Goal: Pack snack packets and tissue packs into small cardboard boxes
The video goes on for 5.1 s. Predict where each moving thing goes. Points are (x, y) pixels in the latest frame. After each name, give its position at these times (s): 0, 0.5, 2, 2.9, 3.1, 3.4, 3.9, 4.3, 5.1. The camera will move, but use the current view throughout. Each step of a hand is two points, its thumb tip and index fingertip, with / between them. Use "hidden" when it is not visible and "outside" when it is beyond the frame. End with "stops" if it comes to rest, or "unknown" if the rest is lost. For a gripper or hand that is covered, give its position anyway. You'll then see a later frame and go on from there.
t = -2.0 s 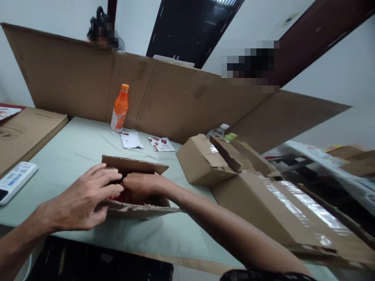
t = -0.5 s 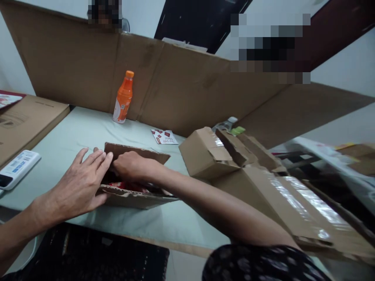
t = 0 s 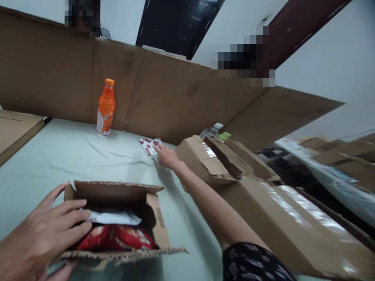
small taped cardboard box: (117, 222) (121, 220) (121, 219) (109, 212) (106, 206) (141, 206) (232, 225) (237, 219) (233, 224)
white Super Meal packet: (151, 146) (146, 154) (116, 227) stops
left hand: (67, 242)/(96, 228) (72, 248)/(100, 233) (71, 246)/(78, 219) (73, 249)/(90, 217) (73, 248)/(89, 221) (115, 221)/(134, 211) (219, 207)/(222, 194) (192, 240)/(196, 224) outside/(126, 261)
right hand: (154, 155)/(152, 147) (148, 160)/(148, 159) (163, 200)/(149, 197) (147, 243)/(136, 205) (145, 217)/(132, 192) (182, 243)/(176, 213) (271, 271)/(288, 260) (251, 273)/(281, 261) (169, 280)/(165, 254)

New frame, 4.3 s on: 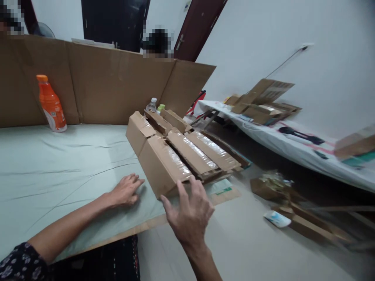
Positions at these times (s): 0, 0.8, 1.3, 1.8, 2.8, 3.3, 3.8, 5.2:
small taped cardboard box: (164, 166) (162, 170) (162, 170) (162, 170) (149, 173) (72, 224) hidden (21, 181)
white Super Meal packet: (68, 196) (68, 196) (68, 196) (68, 196) (68, 196) (68, 196) (67, 212) (78, 141)
white Super Meal packet: (50, 193) (50, 193) (50, 193) (50, 193) (50, 193) (50, 193) (65, 200) (95, 133)
left hand: (141, 192)/(143, 181) (88, 258)/(93, 228) (40, 216)/(39, 200) (40, 223)/(39, 205) (42, 223)/(38, 203) (25, 266)/(31, 197) unknown
right hand: (163, 193)/(173, 178) (129, 227)/(125, 211) (130, 230)/(127, 213) (130, 230)/(127, 214) (155, 174)/(152, 162) (72, 236)/(63, 232) (77, 203)/(73, 211) (81, 151)/(83, 146)

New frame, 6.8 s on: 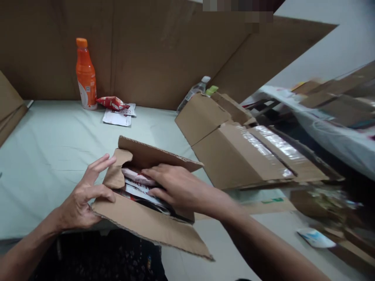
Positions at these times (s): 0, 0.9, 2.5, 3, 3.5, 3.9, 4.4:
small taped cardboard box: (149, 195) (118, 198) outside (4, 88) stops
small taped cardboard box: (240, 156) (240, 156) (240, 156) (240, 156) (231, 159) (160, 178) (145, 191)
pink and white snack packet: (138, 176) (98, 125) hidden hidden hidden hidden hidden
white Super Meal packets: (141, 192) (113, 200) (118, 120) stops
white Super Meal packets: hidden hidden hidden hidden hidden (161, 170) (133, 185)
left hand: (112, 202)/(113, 203) (73, 212)/(77, 216) outside unknown
right hand: (150, 184)/(143, 180) (114, 215)/(111, 204) (125, 151)/(125, 153) (140, 159)/(136, 159) (236, 141)/(245, 145) (173, 187)/(167, 189) (149, 194)/(140, 185)

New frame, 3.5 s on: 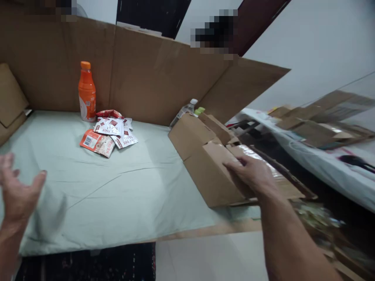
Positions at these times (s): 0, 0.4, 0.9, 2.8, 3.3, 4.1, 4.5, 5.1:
small taped cardboard box: (220, 176) (154, 193) (139, 205) hidden (29, 107) (34, 108) stops
small taped cardboard box: (190, 135) (190, 135) (190, 135) (190, 135) (192, 138) (154, 200) (155, 204) (142, 206)
white Super Meal packets: hidden (155, 184) (127, 198) (101, 139) stops
purple tissue pack: hidden hidden hidden hidden hidden (169, 205) (165, 212) (159, 211)
right hand: (223, 159)/(231, 163) (166, 202)/(160, 204) (143, 208)/(134, 199) (133, 170)/(130, 168) (199, 139)/(213, 138) (202, 237)/(188, 235) (164, 224)/(144, 195) (164, 212)/(142, 197)

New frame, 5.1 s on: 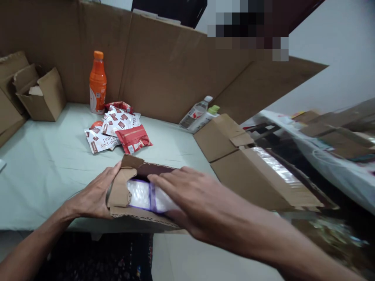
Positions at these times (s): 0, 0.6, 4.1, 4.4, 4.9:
small taped cardboard box: (146, 195) (125, 179) (27, 112) stops
small taped cardboard box: (261, 178) (261, 178) (259, 175) (204, 194) (141, 214)
purple tissue pack: (164, 199) (159, 132) (165, 125) stops
white Super Meal packets: hidden hidden hidden (217, 179) (134, 198)
left hand: (125, 219)/(123, 160) (97, 207)/(93, 159) (105, 182)/(100, 162) (112, 197)/(109, 164) (98, 231)/(95, 169)
right hand: (169, 201)/(148, 185) (159, 128)/(162, 119) (272, 170)/(279, 175) (228, 206)/(223, 204) (151, 212)/(138, 192)

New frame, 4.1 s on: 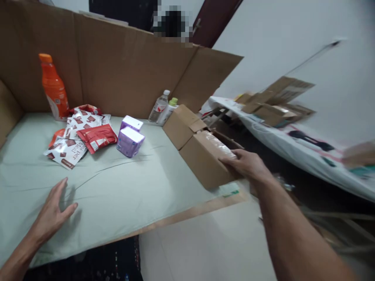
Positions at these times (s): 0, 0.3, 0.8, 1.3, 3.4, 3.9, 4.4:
small taped cardboard box: (210, 158) (167, 188) (115, 225) (111, 214) (28, 124) (25, 114) (25, 114)
small taped cardboard box: (183, 126) (183, 126) (183, 126) (183, 126) (183, 126) (181, 127) (176, 164)
white Super Meal packets: hidden (172, 173) (101, 211) (105, 200) (111, 127) stops
left hand: (73, 199)/(67, 179) (79, 217)/(71, 180) (57, 266)/(51, 191) (55, 257)/(41, 193) (26, 136)/outside unknown
right hand: (217, 152)/(223, 156) (183, 197)/(180, 195) (115, 223)/(101, 205) (110, 193)/(108, 199) (129, 177)/(126, 175) (184, 123)/(195, 120) (193, 165)/(193, 164)

